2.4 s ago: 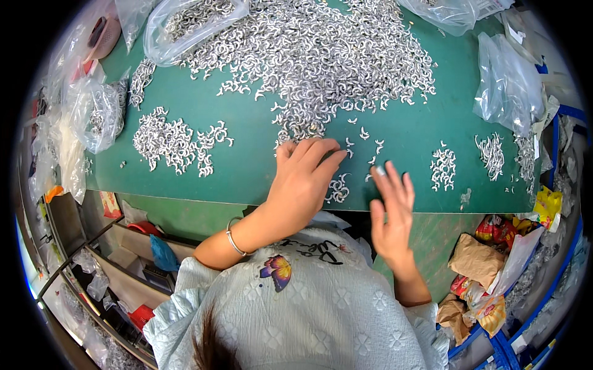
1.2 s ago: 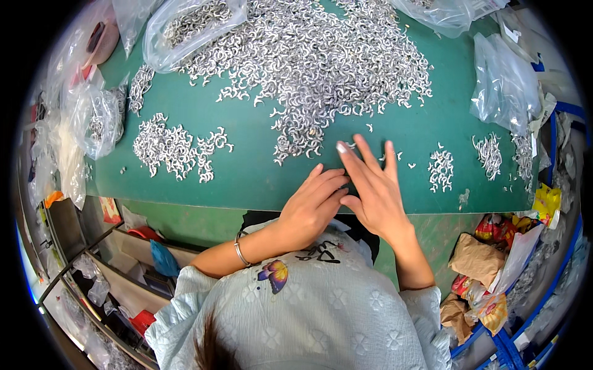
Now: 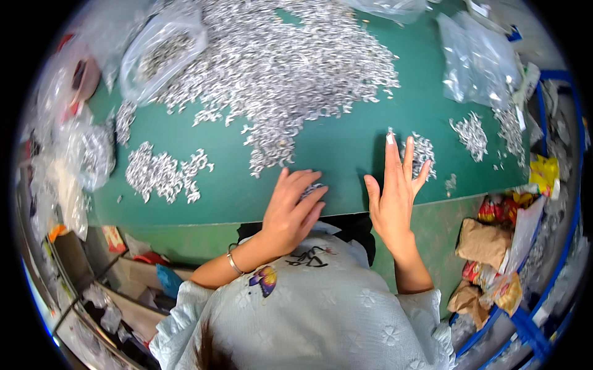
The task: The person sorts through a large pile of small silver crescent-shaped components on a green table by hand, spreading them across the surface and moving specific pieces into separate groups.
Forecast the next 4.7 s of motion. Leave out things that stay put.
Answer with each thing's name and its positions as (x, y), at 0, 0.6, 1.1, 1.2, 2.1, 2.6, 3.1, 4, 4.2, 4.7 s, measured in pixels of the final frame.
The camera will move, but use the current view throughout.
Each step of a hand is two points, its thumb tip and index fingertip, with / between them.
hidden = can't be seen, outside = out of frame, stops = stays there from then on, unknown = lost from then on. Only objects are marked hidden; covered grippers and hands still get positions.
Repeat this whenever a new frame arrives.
small bunch of silver crescent pieces: (311, 190) (297, 197) (297, 197) (297, 197) (297, 197) (297, 197) (297, 197) (225, 191) (213, 191) (210, 188)
left hand: (316, 205)/(325, 191) (269, 170)/(267, 148) (286, 155)/(291, 134) (278, 169)/(283, 151) (272, 181)/(265, 161) (273, 175)/(271, 161) (273, 190)/(273, 179) (240, 189)/(244, 180) (220, 187)/(221, 177) (311, 180)/(320, 156)
right hand: (363, 176)/(386, 141) (310, 173)/(293, 139) (323, 179)/(311, 149) (312, 186)/(297, 156) (304, 194)/(292, 166) (297, 189)/(282, 160) (328, 211)/(317, 172) (320, 194)/(330, 148) (327, 208)/(328, 162) (337, 190)/(343, 153)

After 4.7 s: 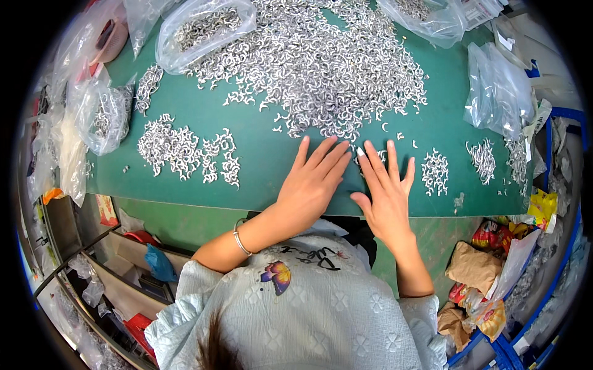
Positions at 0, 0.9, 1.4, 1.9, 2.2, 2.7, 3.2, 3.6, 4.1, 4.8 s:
left hand: (331, 179)/(344, 156) (321, 194)/(330, 173) (319, 197)/(332, 173) (310, 200)/(324, 181) (318, 195)/(330, 176) (323, 201)/(334, 186) (306, 208)/(323, 189) (316, 202)/(321, 191) (311, 204)/(320, 192) (319, 206)/(328, 191)
right hand: (354, 192)/(365, 157) (343, 196)/(358, 154) (340, 183)/(357, 143) (330, 203)/(344, 157) (331, 212)/(343, 168) (378, 193)/(395, 162) (347, 207)/(359, 169) (345, 207)/(358, 170) (340, 214)/(350, 173) (331, 221)/(346, 177)

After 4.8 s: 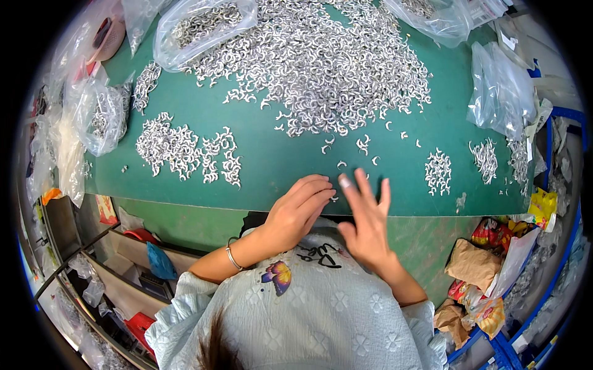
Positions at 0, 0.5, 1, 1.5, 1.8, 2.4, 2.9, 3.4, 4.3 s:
left hand: (321, 206)/(331, 191) (328, 210)/(337, 197) (320, 204)/(329, 193) (320, 204)/(330, 193) (320, 205)/(331, 192) (307, 195)/(313, 174) (298, 192)/(302, 170) (319, 199)/(336, 181) (335, 189)/(354, 162)
right hand: (333, 220)/(349, 177) (353, 186)/(368, 151) (353, 191)/(366, 161) (342, 215)/(354, 175) (337, 228)/(348, 187) (320, 232)/(323, 191) (319, 224)/(319, 186) (367, 221)/(383, 180) (349, 206)/(370, 164)

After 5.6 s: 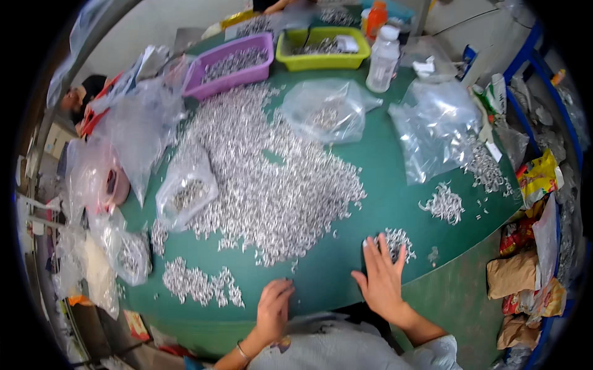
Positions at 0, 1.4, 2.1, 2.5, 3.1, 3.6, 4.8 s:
left hand: (287, 297)/(294, 289) (294, 293)/(295, 278) (299, 294)/(301, 283) (307, 287)/(311, 268) (315, 294)/(326, 272) (313, 287)/(328, 263) (309, 294)/(314, 276)
right hand: (348, 279)/(361, 250) (321, 302)/(319, 277) (347, 295)/(343, 273) (345, 304)/(345, 279) (347, 288)/(345, 265) (346, 297)/(342, 277) (330, 305)/(326, 277)

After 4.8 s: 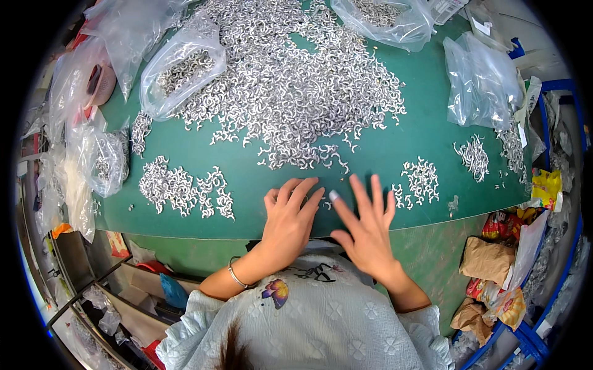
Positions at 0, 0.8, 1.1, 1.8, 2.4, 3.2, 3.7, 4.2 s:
loose cluster of silver crescent pieces: hidden hidden (315, 199) (312, 196) (292, 199) hidden hidden hidden
left hand: (312, 212)/(323, 190) (311, 214)/(320, 198) (312, 212)/(319, 190) (306, 208)/(314, 189) (328, 225)/(339, 209) (311, 196)/(324, 171) (322, 175)/(324, 161) (317, 190)/(321, 174)
right hand: (333, 229)/(337, 194) (329, 212)/(329, 177) (330, 217)/(329, 181) (329, 215)/(326, 180) (338, 184)/(340, 150) (341, 187)/(341, 160) (334, 178)/(331, 165) (332, 203)/(331, 179)

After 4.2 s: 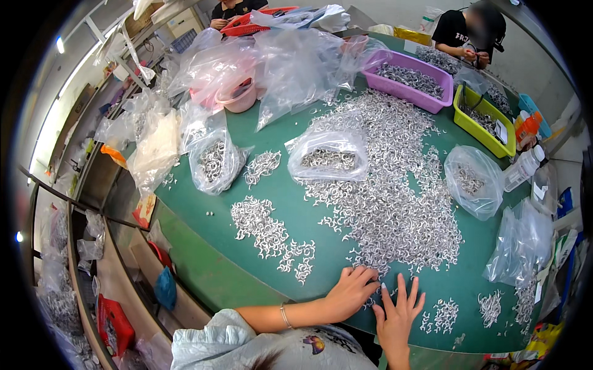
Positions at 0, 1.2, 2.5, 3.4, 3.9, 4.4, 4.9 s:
left hand: (369, 295)/(377, 285) (359, 313)/(370, 305) (368, 294)/(391, 281) (368, 325)/(399, 312) (372, 296)/(401, 284) (382, 301)/(402, 289) (383, 291)/(402, 274)
right hand: (374, 308)/(383, 291) (381, 315)/(397, 295) (396, 294)/(413, 277) (410, 304)/(425, 286) (392, 331)/(410, 307) (379, 339)/(399, 315) (392, 331)/(418, 308)

